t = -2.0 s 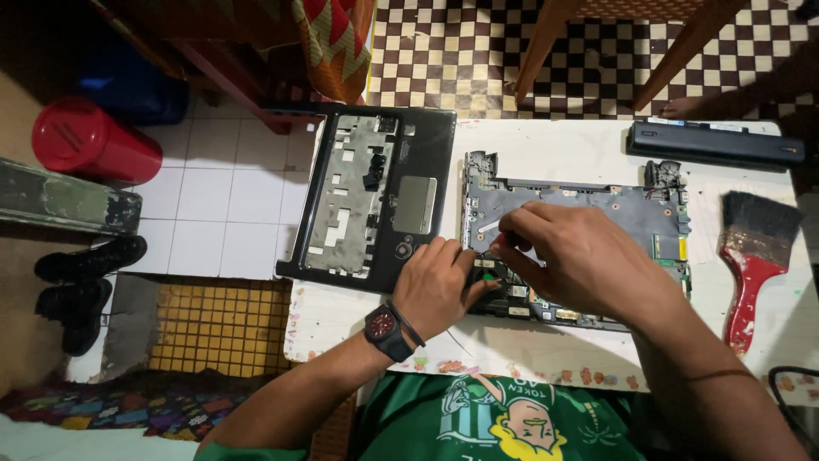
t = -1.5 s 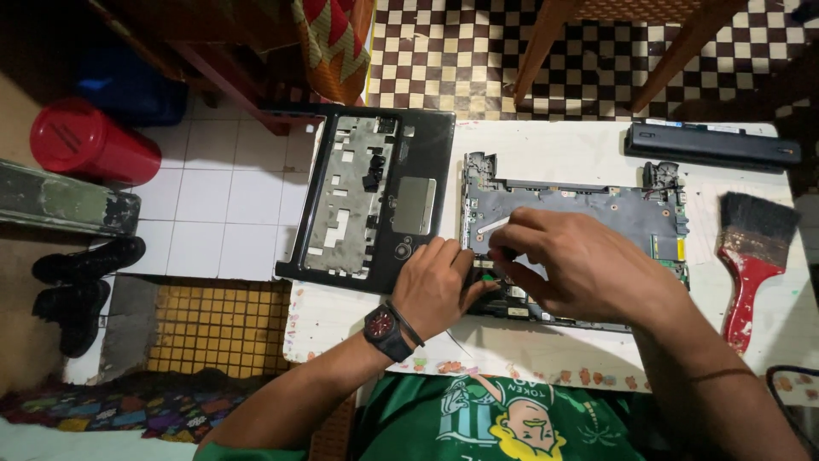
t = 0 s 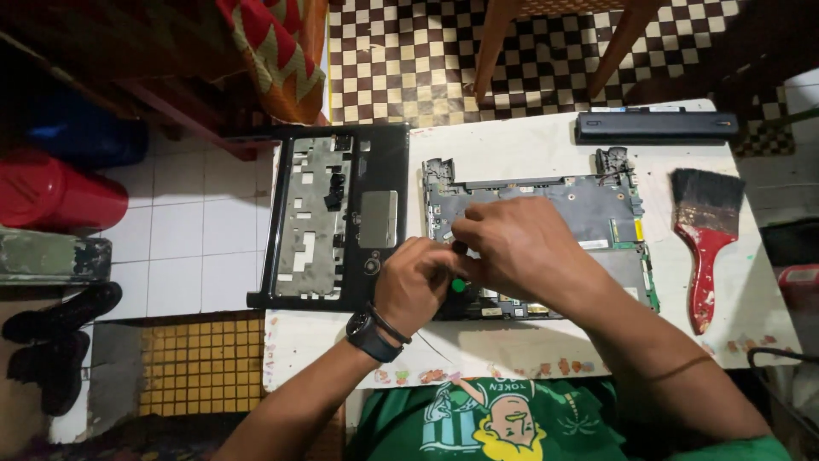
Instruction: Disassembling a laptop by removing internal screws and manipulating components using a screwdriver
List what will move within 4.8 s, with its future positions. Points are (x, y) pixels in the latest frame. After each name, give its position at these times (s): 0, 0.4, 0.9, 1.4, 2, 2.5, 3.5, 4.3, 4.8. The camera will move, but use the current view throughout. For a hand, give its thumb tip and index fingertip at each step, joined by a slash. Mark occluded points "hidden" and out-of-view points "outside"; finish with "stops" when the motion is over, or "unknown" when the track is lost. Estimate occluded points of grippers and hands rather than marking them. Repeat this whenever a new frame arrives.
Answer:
small red-handled screwdriver: (461, 248) (455, 250) (459, 248) (455, 252) (472, 241) (527, 230) (481, 244) (452, 246) (457, 246)
left hand: (456, 267)/(454, 269) (448, 264)/(447, 266) (449, 272)/(451, 264) (442, 275)/(447, 268) (459, 281)/(447, 257) (466, 304)/(443, 266) (466, 303)/(441, 269) (458, 263)/(450, 236) (453, 263)/(460, 249)
right hand: (457, 257)/(476, 248) (454, 255)/(456, 255) (453, 248)/(471, 249) (453, 274)/(459, 257) (479, 260)/(479, 245) (531, 240)/(535, 226) (477, 257)/(475, 241) (454, 261)/(435, 237) (472, 274)/(439, 221)

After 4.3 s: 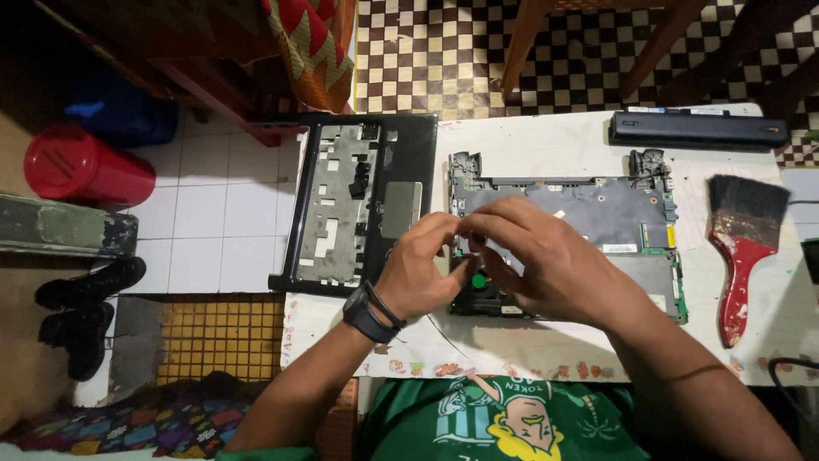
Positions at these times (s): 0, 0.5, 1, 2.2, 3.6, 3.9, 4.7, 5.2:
small red-handled screwdriver: (476, 241) (481, 240) (484, 245) (501, 240) (508, 279) (512, 288) (506, 287) (506, 285)
left hand: (480, 258)/(473, 231) (475, 258)/(482, 244) (487, 251)/(471, 248) (499, 258)/(495, 245) (496, 295)/(508, 281) (517, 309)/(515, 269) (508, 300)/(521, 247) (476, 305)/(483, 280)
right hand: (478, 255)/(460, 230) (495, 270)/(466, 214) (472, 260)/(469, 211) (491, 256)/(487, 230) (511, 295)/(502, 270) (501, 304)/(528, 286) (495, 299)/(508, 285) (511, 302)/(521, 296)

